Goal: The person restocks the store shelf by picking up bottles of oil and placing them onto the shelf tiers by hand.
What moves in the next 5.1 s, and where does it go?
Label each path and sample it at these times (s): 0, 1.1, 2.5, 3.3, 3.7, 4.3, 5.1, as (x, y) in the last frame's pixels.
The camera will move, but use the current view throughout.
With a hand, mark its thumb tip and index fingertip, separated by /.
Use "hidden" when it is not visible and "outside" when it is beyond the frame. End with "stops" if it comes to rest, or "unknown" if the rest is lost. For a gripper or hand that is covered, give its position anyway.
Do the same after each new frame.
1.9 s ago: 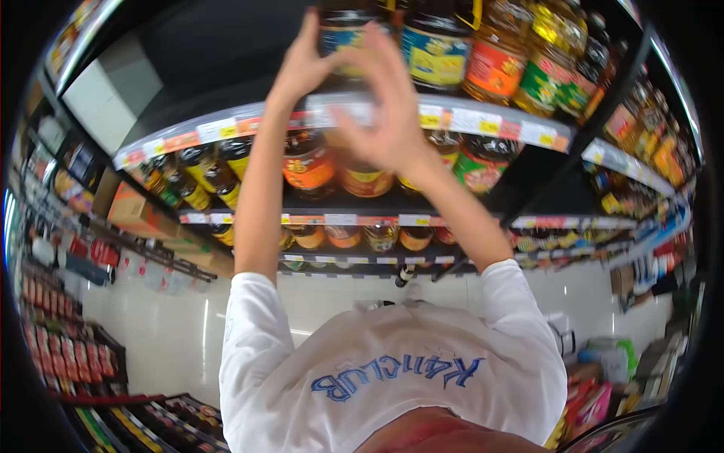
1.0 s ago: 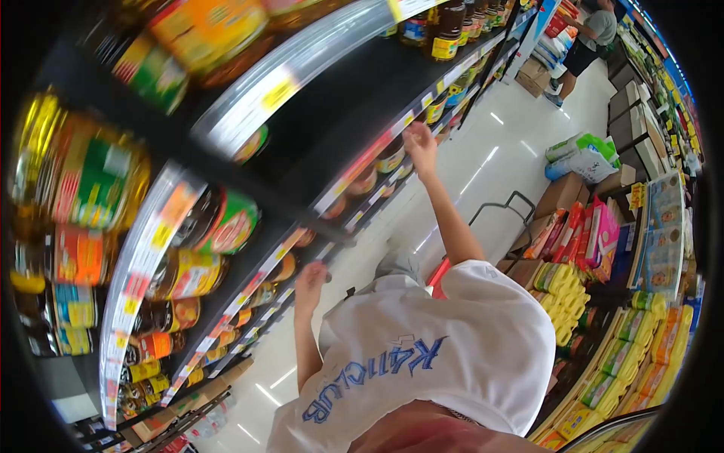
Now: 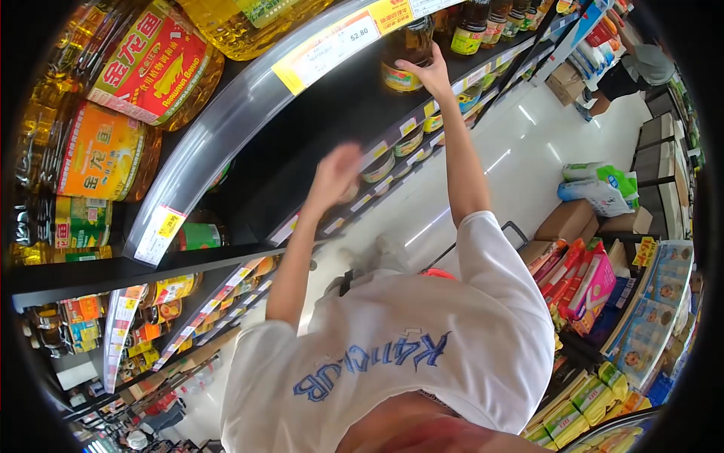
amber oil bottle with yellow cap and yellow label: (405, 54) (316, 253) (166, 412) (82, 388) (74, 356) (57, 300) (71, 371)
left hand: (357, 164)/(356, 151) (311, 230)/(303, 222) (195, 411)/(179, 397) (72, 392)/(62, 387) (62, 357)/(57, 346) (51, 312)/(48, 295) (136, 418)/(136, 407)
right hand: (398, 63)/(417, 42) (320, 250)/(323, 225) (184, 423)/(157, 404) (79, 390)/(64, 380) (76, 363)/(61, 349) (90, 348)/(76, 335) (212, 350)/(209, 345)

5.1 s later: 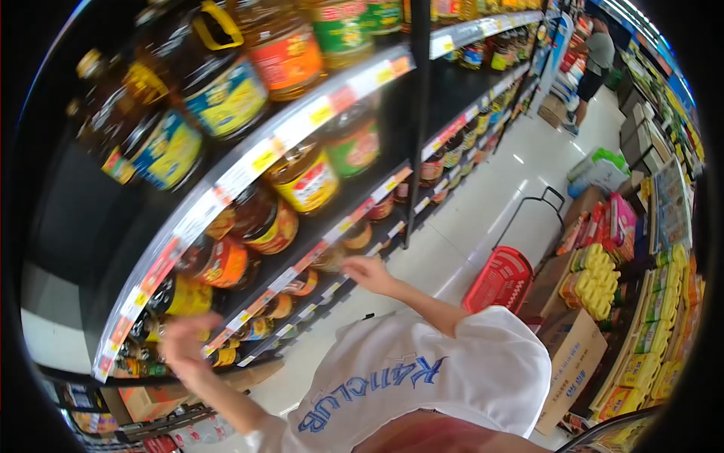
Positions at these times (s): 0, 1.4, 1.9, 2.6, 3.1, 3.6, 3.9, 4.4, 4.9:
pale sunflower oil bottle with blue label: hidden hidden hidden (475, 60) (483, 120) (459, 189) (435, 204) (310, 273) (87, 368)
left hand: (181, 353)/(196, 326) (472, 125)/(467, 119) (480, 108)/(477, 110) (490, 60)/(470, 51) (484, 116)/(470, 129) (458, 195)/(448, 201) (433, 223)/(423, 221) (345, 255)/(295, 285) (134, 313)/(95, 322)
right hand: (345, 272)/(342, 263) (493, 102)/(492, 100) (467, 49)/(467, 44) (477, 61)/(470, 55) (490, 111)/(476, 114) (463, 175)/(451, 182) (430, 186)/(419, 200) (339, 260)/(288, 259) (128, 341)/(61, 268)

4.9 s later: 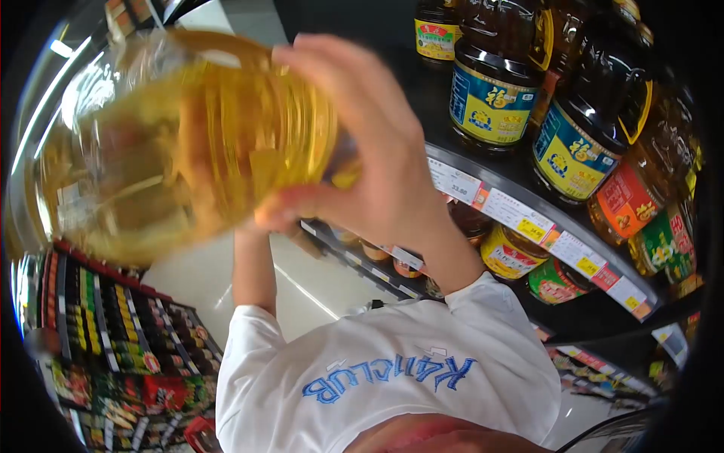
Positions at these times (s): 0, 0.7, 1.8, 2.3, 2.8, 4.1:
pale sunflower oil bottle with blue label: (192, 153) (390, 33) (433, 45) stops
left hand: (307, 166)/(262, 114) (396, 33)/(395, 15) (176, 370)/(173, 399) unknown
right hand: (270, 208)/(290, 59) (389, 23)/(424, 24) outside unknown

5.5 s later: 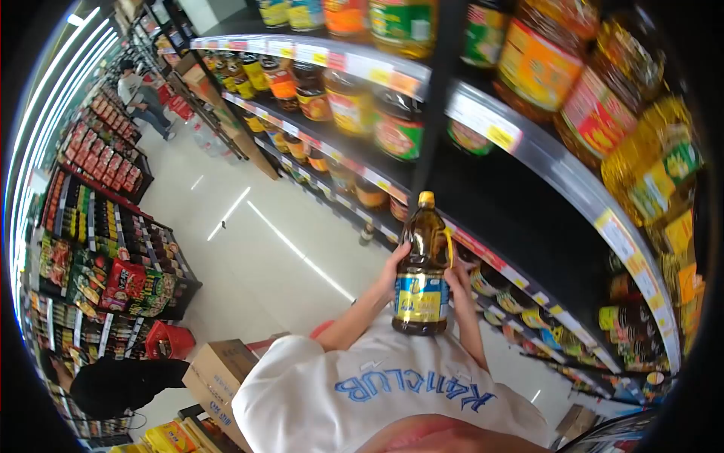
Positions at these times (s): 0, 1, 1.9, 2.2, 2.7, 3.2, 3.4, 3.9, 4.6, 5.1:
dark oil bottle with blue label and yellow handle: (422, 275) (207, 62) (234, 6) (250, 4) stops
left hand: (406, 242)/(423, 243) (202, 78)/(188, 53) outside outside (236, 24)/(235, 7) (295, 225)/(305, 219) (323, 248)/(335, 242) (441, 301)/(450, 298) (619, 322)/(626, 302) (620, 336)/(633, 304)
right hand: (447, 268)/(444, 266) (210, 93)/(229, 56) (212, 21)/(215, 1) (210, 84)/(210, 74) (265, 172)/(273, 167) (325, 284)/(337, 283) (359, 310)/(371, 312) (441, 307)/(457, 304) (614, 328)/(624, 332) (607, 324)/(628, 320)

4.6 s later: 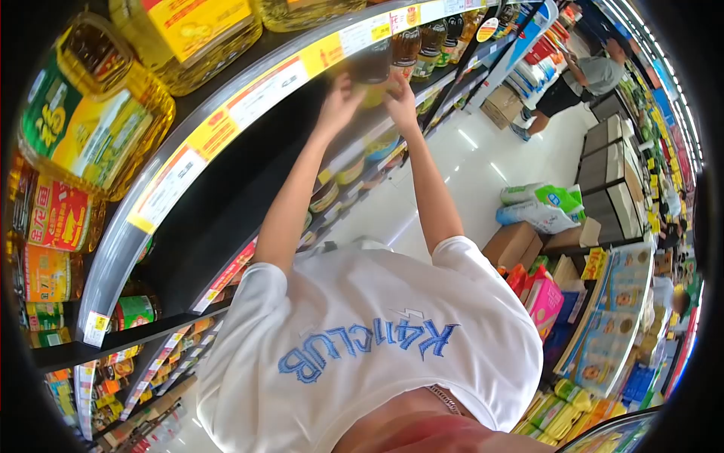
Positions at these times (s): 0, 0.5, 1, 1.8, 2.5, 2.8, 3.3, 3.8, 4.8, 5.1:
oil bottle with red cap and lime-green label: (371, 72) (367, 75) (315, 198) (226, 366) (178, 435) outside hidden hidden hidden hidden
left hand: (364, 94)/(346, 75) (386, 92)/(353, 65) (314, 190)/(289, 185) (204, 383)/(201, 367) (174, 436)/(175, 439) outside unknown
right hand: (378, 93)/(394, 75) (366, 105)/(377, 70) (338, 212)/(324, 180) (219, 356)/(217, 348) (184, 442)/(172, 429) outside unknown

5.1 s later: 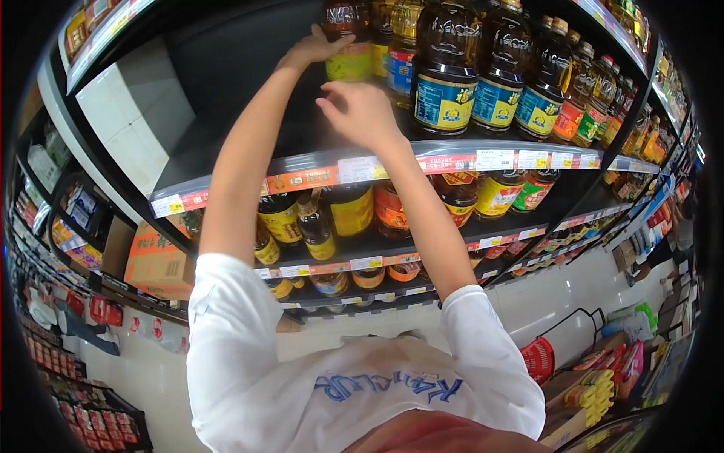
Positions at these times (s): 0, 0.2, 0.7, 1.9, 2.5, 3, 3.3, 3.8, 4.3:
golden oil bottle with orange label: hidden hidden hidden (626, 177) (628, 176) (630, 176) (631, 176) (633, 178) (640, 185)
left hand: (356, 38)/(319, 29) (349, 60)/(330, 35) (349, 370)/(346, 373) (518, 288)/(510, 281) (603, 253)/(598, 254) (597, 230)/(590, 231) (609, 226)/(603, 224) (619, 184)/(609, 170) (625, 205)/(622, 185)
right hand: (321, 105)/(326, 91) (326, 96)/(333, 88) (424, 308)/(425, 307) (553, 275)/(551, 269) (596, 243)/(595, 239) (614, 172)/(619, 168) (610, 167)/(616, 164) (611, 184)/(611, 176) (609, 215)/(605, 204)

